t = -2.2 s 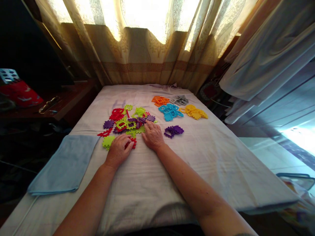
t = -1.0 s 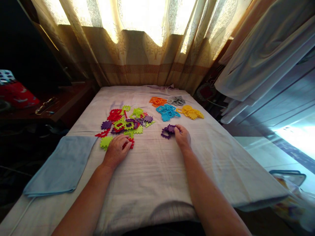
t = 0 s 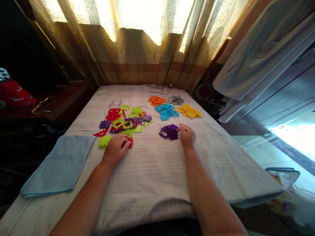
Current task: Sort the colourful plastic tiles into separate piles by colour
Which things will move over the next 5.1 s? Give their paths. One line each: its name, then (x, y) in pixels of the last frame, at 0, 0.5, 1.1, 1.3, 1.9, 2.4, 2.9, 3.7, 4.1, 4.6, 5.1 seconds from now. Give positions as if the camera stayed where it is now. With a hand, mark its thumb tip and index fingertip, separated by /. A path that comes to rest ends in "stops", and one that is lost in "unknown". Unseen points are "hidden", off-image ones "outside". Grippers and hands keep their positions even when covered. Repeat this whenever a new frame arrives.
purple tile with cut-outs: hidden hidden hidden hidden hidden hidden (141, 124) (141, 125) (140, 127) (154, 122) (178, 128)
red square tile: (128, 142) (128, 142) (128, 142) (128, 142) (128, 142) (125, 149) (123, 145) stops
left hand: (129, 142)/(128, 146) (127, 142)/(128, 140) (119, 136)/(118, 131) (119, 136)/(118, 129) (121, 137)/(119, 131) (135, 150)/(132, 136) (131, 146)/(129, 136) (129, 145)/(129, 137) stops
right hand: (182, 125)/(177, 130) (169, 128)/(167, 134) (136, 136)/(134, 130) (129, 132)/(129, 125) (130, 137)/(131, 138) (138, 128)/(140, 124) (140, 128)/(139, 128) (140, 129)/(140, 130) (137, 132)/(139, 132) (159, 124)/(159, 124) (185, 129)/(184, 131)

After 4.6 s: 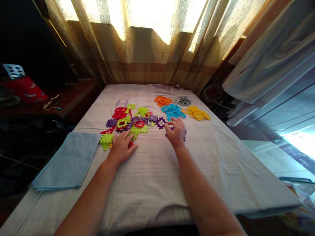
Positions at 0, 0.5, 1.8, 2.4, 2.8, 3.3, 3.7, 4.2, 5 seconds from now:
purple tile with cut-outs: (161, 123) (185, 129) (185, 131) (185, 131) (185, 131) hidden hidden hidden hidden
solid purple square tile: (111, 123) (111, 123) (111, 123) (111, 121) (110, 114) (164, 123) (174, 129) (171, 130) (171, 130)
purple plastic tile: hidden hidden hidden hidden hidden hidden hidden (131, 125) (125, 126)
red square tile: (130, 144) (130, 144) (123, 148) stops
left hand: (135, 144)/(134, 137) (134, 144)/(134, 136) (123, 133)/(122, 130) (114, 125)/(108, 120) (109, 113)/(107, 111) (159, 124)/(161, 121) (167, 132)/(169, 129) (160, 134)/(162, 132) (119, 129)/(123, 126)
right hand: (166, 125)/(166, 125) (192, 131)/(191, 133) (193, 129)/(191, 129) (194, 128)/(192, 127) (194, 127)/(191, 126) (194, 127)/(191, 127) (192, 126)/(189, 126) stops

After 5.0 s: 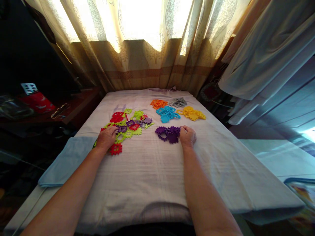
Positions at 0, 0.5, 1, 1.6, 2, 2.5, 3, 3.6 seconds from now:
purple plastic tile: (120, 130) (119, 130) (121, 127) (144, 122) (167, 126) (168, 129) stops
left hand: (114, 132)/(119, 129) (115, 135)/(116, 132) (114, 129)/(115, 129) (145, 123)/(145, 123) (167, 126)/(167, 126) (158, 132)/(159, 132) (127, 131)/(125, 128) (125, 129)/(124, 129)

